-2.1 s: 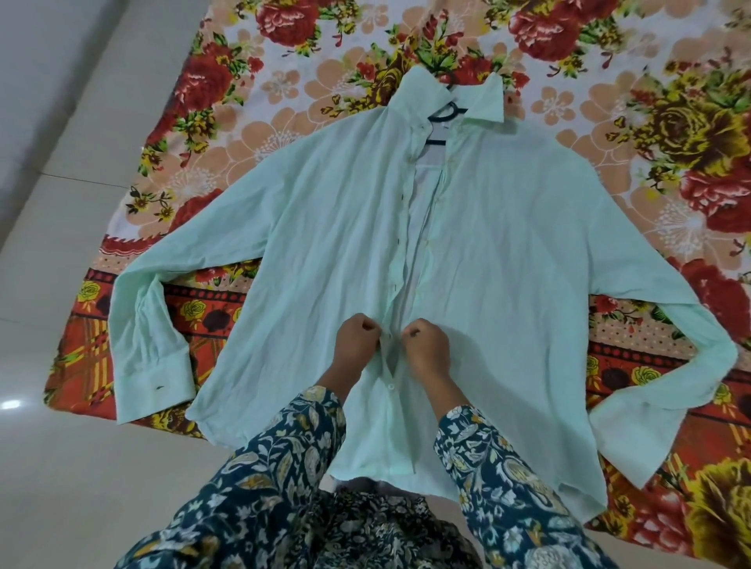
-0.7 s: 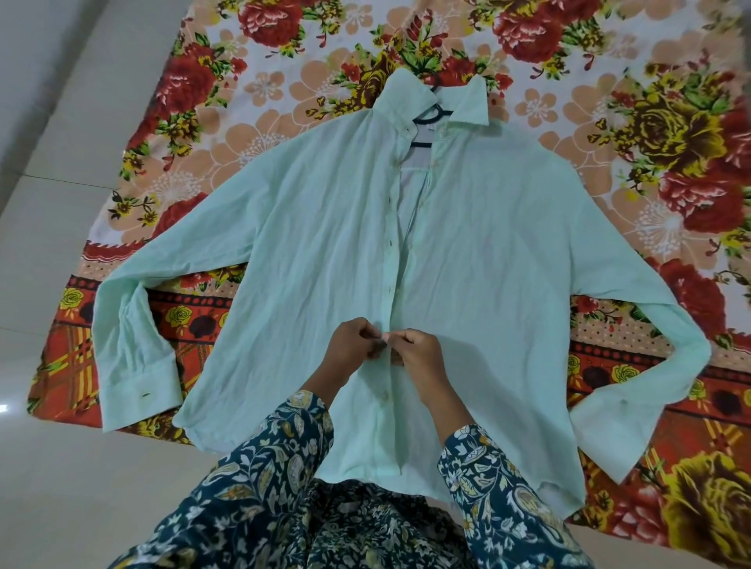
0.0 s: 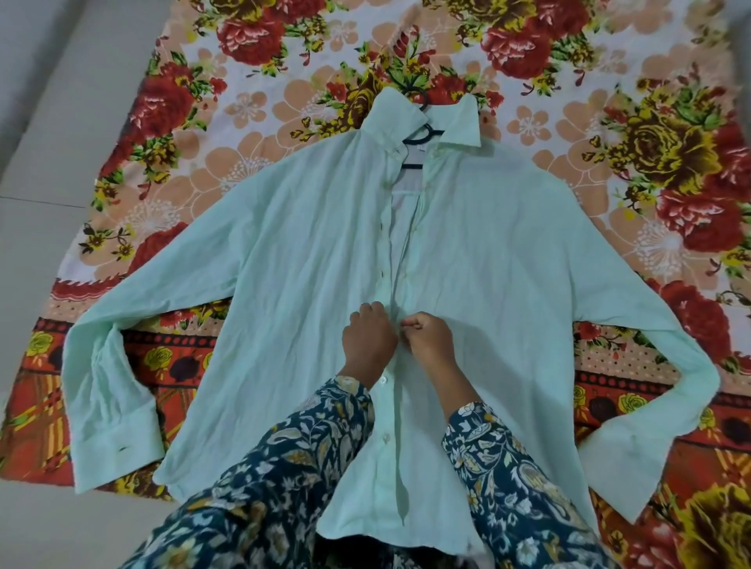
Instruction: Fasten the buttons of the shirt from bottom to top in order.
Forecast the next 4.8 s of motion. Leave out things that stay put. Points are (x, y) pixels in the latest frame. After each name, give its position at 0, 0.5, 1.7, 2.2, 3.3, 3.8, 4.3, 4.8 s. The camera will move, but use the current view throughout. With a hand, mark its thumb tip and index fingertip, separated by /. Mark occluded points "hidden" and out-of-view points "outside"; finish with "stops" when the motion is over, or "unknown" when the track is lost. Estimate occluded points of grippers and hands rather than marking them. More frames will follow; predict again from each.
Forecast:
mint green button-up shirt: (397, 319) (387, 315) (399, 311) (395, 305) stops
left hand: (383, 318)/(377, 314) (376, 316)/(377, 317) (388, 267)/(380, 260) (379, 262)/(379, 262) (392, 266)/(385, 264) (387, 265)/(390, 267) (402, 223)/(387, 220) (385, 219)/(381, 219)
right hand: (407, 327)/(399, 324) (391, 321)/(381, 318) (410, 272)/(402, 273) (402, 266)/(400, 263) (398, 263)/(397, 258) (407, 263)/(403, 260) (416, 226)/(411, 225) (409, 224)/(405, 225)

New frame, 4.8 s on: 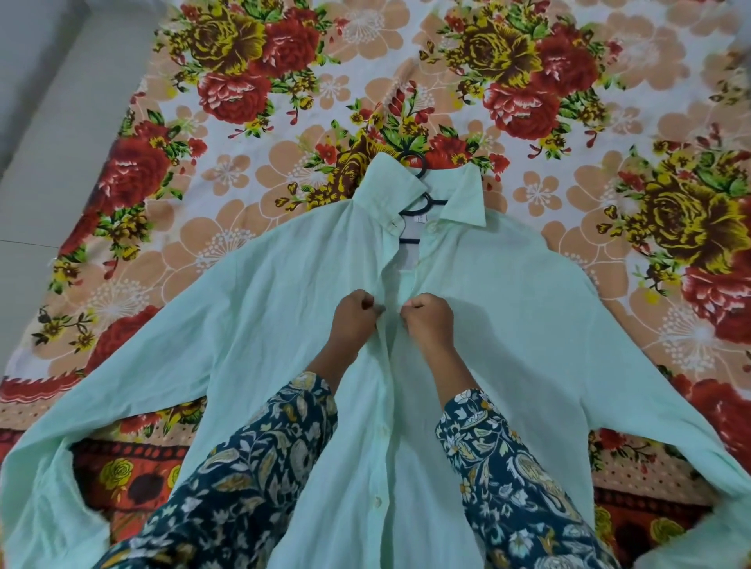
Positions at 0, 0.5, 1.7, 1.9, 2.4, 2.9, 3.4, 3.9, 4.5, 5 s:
left hand: (378, 306)/(373, 312) (381, 303)/(389, 307) (399, 260)/(385, 253) (385, 252)/(385, 256) (391, 246)/(397, 248) (398, 254)/(393, 252) (400, 256)/(398, 257) (406, 216)/(399, 212) (393, 224)/(393, 224) (393, 210)/(399, 216)
right hand: (406, 312)/(401, 314) (392, 306)/(394, 311) (417, 264)/(415, 265) (418, 260)/(417, 262) (401, 252)/(405, 264) (405, 254)/(403, 259) (409, 257)/(404, 254) (430, 223)/(423, 221) (431, 223)/(432, 229) (431, 221)/(427, 217)

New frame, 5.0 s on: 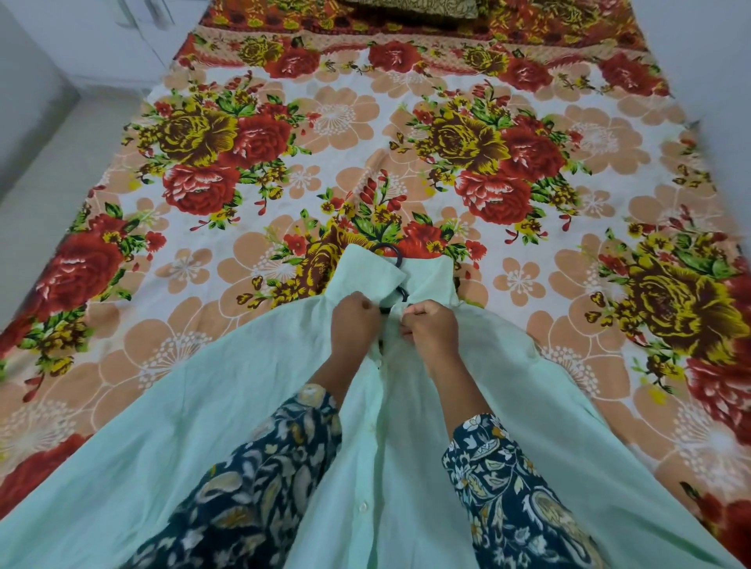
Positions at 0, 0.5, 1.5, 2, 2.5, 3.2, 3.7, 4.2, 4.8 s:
mint green button-up shirt: (371, 540) (366, 547) (366, 544) (367, 543) (385, 568) (385, 568) outside outside outside
left hand: (366, 306)/(373, 313) (373, 311)/(381, 310) (382, 311)/(383, 309) (382, 306)/(382, 310) (338, 327)/(348, 334) outside outside outside outside
right hand: (408, 319)/(403, 317) (392, 311)/(389, 311) (389, 302)/(387, 314) (399, 305)/(394, 305) (399, 345)/(391, 349) outside outside outside outside

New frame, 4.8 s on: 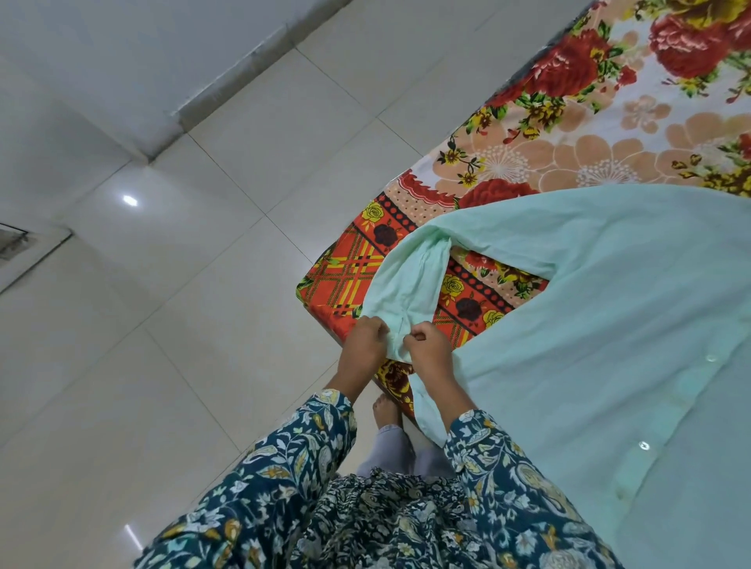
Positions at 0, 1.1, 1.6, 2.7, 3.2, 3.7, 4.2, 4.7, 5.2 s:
mint green button-up shirt: (678, 411) (683, 412) (686, 413) (690, 414) (682, 416) (682, 416) (649, 408) (677, 433) (650, 406)
left hand: (377, 335)/(385, 334) (402, 328)/(405, 334) (398, 333)/(402, 331) (414, 315)/(406, 326) (470, 320)/(474, 330) outside outside outside outside
right hand: (408, 338)/(406, 339) (411, 333)/(413, 333) (412, 330)/(415, 332) (422, 320)/(422, 317) (517, 356)/(513, 350) outside outside outside outside

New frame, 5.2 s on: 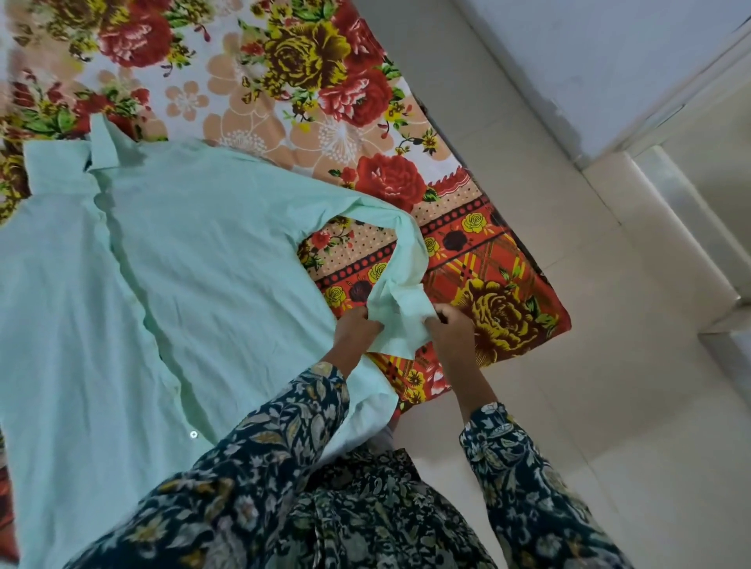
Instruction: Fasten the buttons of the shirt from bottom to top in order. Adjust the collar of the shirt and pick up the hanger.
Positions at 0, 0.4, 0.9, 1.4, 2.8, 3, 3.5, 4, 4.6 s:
mint green button-up shirt: (164, 358) (162, 356) (163, 358) (166, 355) (174, 354) (192, 346) (192, 346) (192, 346) (202, 294)
left hand: (380, 325)/(377, 321) (377, 306)/(386, 307) (376, 320)/(378, 322) (369, 328)/(382, 321) (345, 315)/(350, 320) (277, 318)/(285, 316) (13, 327)/(25, 321) outside (24, 142)/(15, 156)
right hand: (425, 318)/(421, 316) (396, 311)/(394, 305) (388, 311)/(391, 302) (391, 317)/(391, 323) (384, 305)/(382, 300) (326, 306)/(317, 312) (91, 303)/(76, 311) (53, 154)/(43, 153) (104, 120)/(111, 122)

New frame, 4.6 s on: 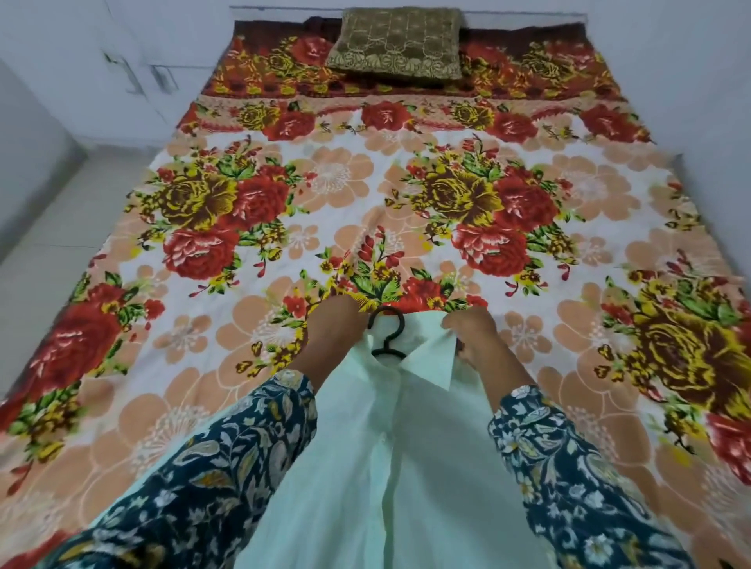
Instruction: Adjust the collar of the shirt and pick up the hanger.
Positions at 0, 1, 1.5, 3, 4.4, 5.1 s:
mint green button-up shirt: (385, 528) (385, 546) (378, 568) outside outside outside
black plastic hanger: (388, 350) (388, 350) (388, 350) (375, 362) (385, 360) (388, 373)
left hand: (360, 312)/(348, 328) (319, 343)/(336, 347) (328, 365)/(337, 362) (299, 375)/(309, 351) (310, 370)/(309, 356) (233, 404)/(230, 404)
right hand: (444, 326)/(445, 328) (454, 349)/(448, 354) (447, 372)/(449, 348) (363, 353)/(374, 371) (452, 367)/(454, 339) (518, 393)/(511, 390)

